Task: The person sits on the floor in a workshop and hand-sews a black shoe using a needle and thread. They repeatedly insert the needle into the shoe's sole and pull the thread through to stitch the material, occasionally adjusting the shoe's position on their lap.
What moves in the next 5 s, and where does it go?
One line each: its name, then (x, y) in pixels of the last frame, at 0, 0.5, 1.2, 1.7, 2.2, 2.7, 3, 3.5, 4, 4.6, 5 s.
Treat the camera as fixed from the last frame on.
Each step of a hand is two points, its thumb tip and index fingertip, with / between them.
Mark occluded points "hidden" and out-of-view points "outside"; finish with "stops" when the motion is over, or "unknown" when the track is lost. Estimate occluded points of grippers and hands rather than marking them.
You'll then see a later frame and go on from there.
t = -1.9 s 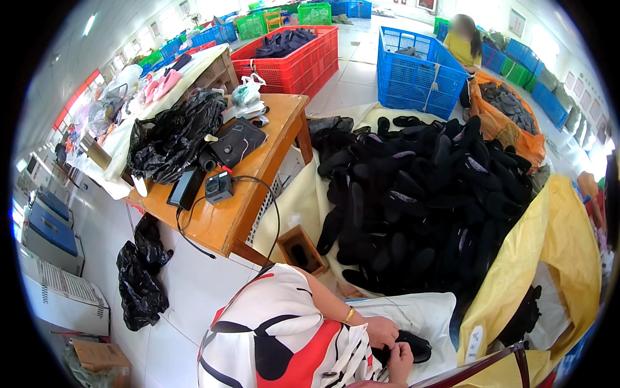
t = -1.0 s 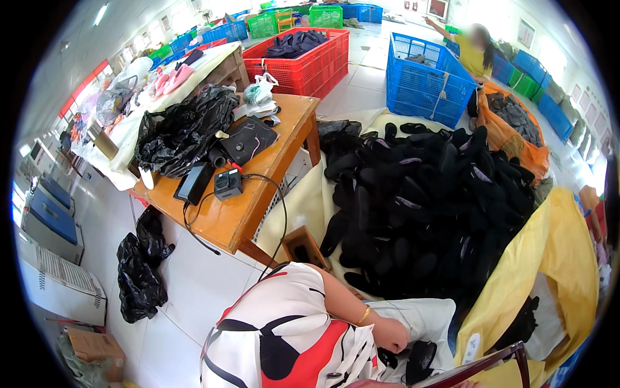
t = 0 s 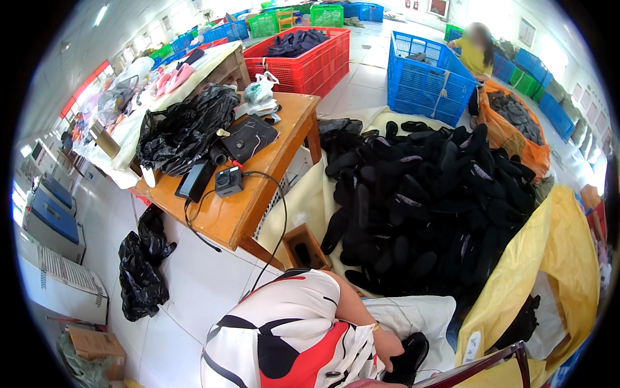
black cloth shoe: (409, 357) (412, 358) (399, 351) (403, 353) (404, 352) (401, 351) (402, 352) (401, 351) (401, 351) (405, 349) (403, 346)
needle with black thread: hidden hidden (421, 384) (416, 376) (400, 354) (407, 362) (409, 364) outside hidden (400, 351) (408, 343)
left hand: (387, 370)/(391, 353) (411, 351)/(399, 352) (416, 340)/(416, 336) (383, 350)/(391, 347) (380, 345)/(391, 349) (378, 345)/(389, 349) (379, 345)/(389, 350) (378, 342)/(388, 350) stops
right hand: (459, 370)/(451, 380) (451, 375)/(455, 370) (432, 386)/(428, 383) (423, 377)/(420, 374) (388, 361)/(393, 358) (396, 366)/(393, 368) (404, 371)/(402, 367) unknown

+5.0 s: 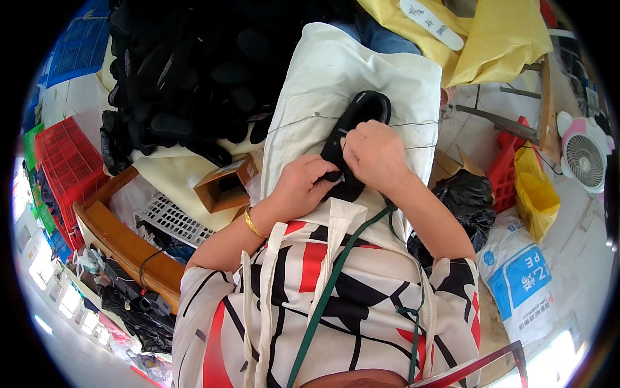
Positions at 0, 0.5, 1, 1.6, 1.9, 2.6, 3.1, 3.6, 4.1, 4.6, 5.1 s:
black cloth shoe: (347, 142) (349, 145) (325, 120) (348, 135) (345, 138) (344, 144) (342, 146) (342, 147) (340, 151) (344, 143) (339, 145)
needle with black thread: (345, 136) (371, 122) (487, 149) (386, 92) (341, 102) (343, 108) (344, 108) (334, 107) (334, 114) (360, 120) (377, 90)
left hand: (333, 182)/(335, 172) (335, 188)/(313, 176) (274, 101)/(288, 86) (336, 103)/(308, 108) (323, 122)/(314, 114) (327, 132)/(324, 125) (334, 142)/(327, 134) (331, 143)/(324, 132) (329, 145)/(327, 142) (321, 119)/(320, 129) (317, 119)/(302, 138)
right hand: (347, 140)/(359, 146) (366, 133)/(374, 140) (487, 152)/(489, 153) (384, 100)/(386, 95) (339, 115)/(341, 103) (343, 124)/(339, 114) (343, 128)/(341, 120) (342, 131)/(341, 123) (340, 137)/(339, 126) (362, 132)/(376, 134) (379, 86)/(375, 106)

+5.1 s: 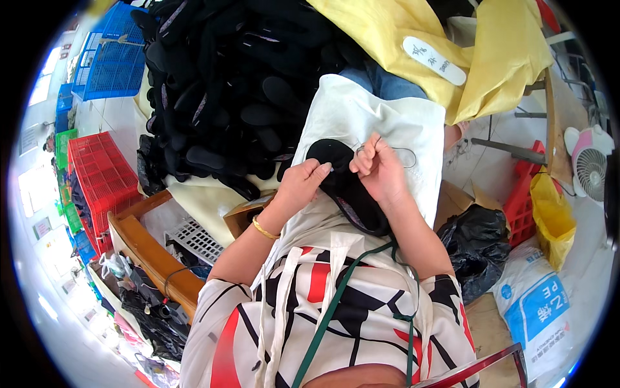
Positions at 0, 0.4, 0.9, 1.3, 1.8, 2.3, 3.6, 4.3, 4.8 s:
needle with black thread: (376, 139) (404, 154) (387, 165) (381, 184) (431, 171) (339, 167) stops
left hand: (328, 166)/(316, 182) (331, 172)/(319, 187) (335, 173)/(326, 165) (355, 167)/(327, 161) (330, 163)/(321, 165) (327, 167)/(323, 169) (329, 166)/(329, 172) stops
right hand: (378, 135)/(375, 153) (409, 150)/(410, 173) (386, 163)/(385, 179) (388, 191)/(376, 197) (431, 174)/(427, 170) (350, 175)/(349, 170) (351, 177)/(350, 173) (350, 174)/(349, 172) (348, 174)/(347, 169)

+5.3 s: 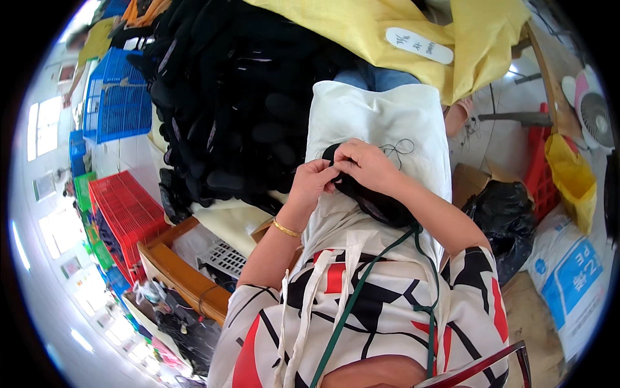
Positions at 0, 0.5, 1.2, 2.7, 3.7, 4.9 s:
black cloth shoe: (362, 192) (366, 192) (366, 184) (365, 189) (371, 207) (375, 209)
needle with black thread: (335, 162) (337, 159) (430, 104) (362, 126) (405, 216) (444, 223)
left hand: (336, 165)/(336, 171) (337, 164)/(338, 168) (337, 175)/(328, 176) (343, 171)/(338, 154) (378, 181)/(392, 176) (387, 180)/(382, 184)
right hand: (341, 159)/(344, 158) (339, 153)/(344, 155) (450, 87)/(449, 94) (369, 120)/(366, 141) (427, 201)/(420, 225) (445, 233)/(445, 227)

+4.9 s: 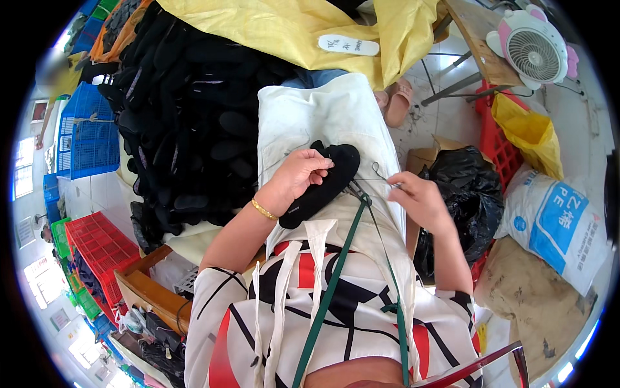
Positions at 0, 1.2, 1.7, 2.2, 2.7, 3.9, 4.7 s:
needle with black thread: (390, 183) (471, 177) (504, 210) (542, 236) (359, 166) (322, 151) (524, 162)
left hand: (328, 158)/(325, 163) (315, 149)/(315, 154) (323, 156)/(318, 152) (324, 156)/(317, 150) (321, 153)/(318, 160) stops
right hand: (394, 192)/(394, 187) (483, 179)/(483, 184) (505, 205)/(502, 204) (541, 226)/(540, 229) (366, 170)/(367, 165) (331, 149)/(329, 147) (540, 167)/(536, 167)

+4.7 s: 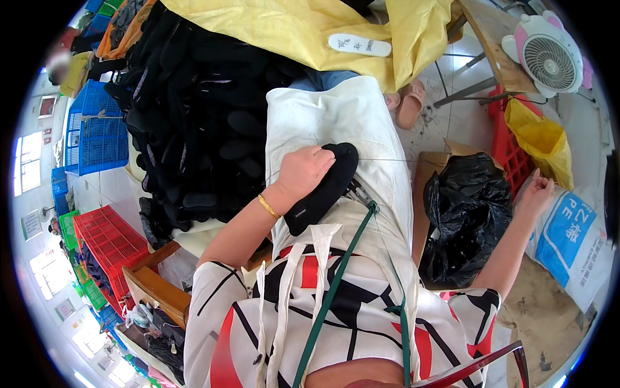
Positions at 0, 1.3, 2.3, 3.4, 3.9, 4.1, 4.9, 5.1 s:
black cloth shoe: (324, 190) (322, 192) (323, 194) (328, 192) (329, 191) (331, 168) (306, 184) (308, 190)
needle with black thread: (536, 172) (357, 154) (378, 148) (369, 170) (399, 154) (398, 155) (394, 162) (388, 163)
metal thread snips: (360, 195) (360, 195) (348, 163) (366, 190) (366, 190) (366, 190) hidden hidden
left hand: (331, 161)/(326, 162) (331, 154)/(331, 158) (333, 155)/(335, 157) (339, 168)/(337, 170) (337, 185)/(330, 181) (330, 186)/(327, 180) (328, 196)/(315, 194) (329, 198)/(315, 197)
right hand: (551, 179)/(548, 179) (365, 169)/(367, 168) (349, 168)/(361, 165) (367, 176)/(372, 171) (405, 150)/(403, 146) (371, 151)/(374, 154) (337, 180)/(343, 168) (331, 175)/(338, 173)

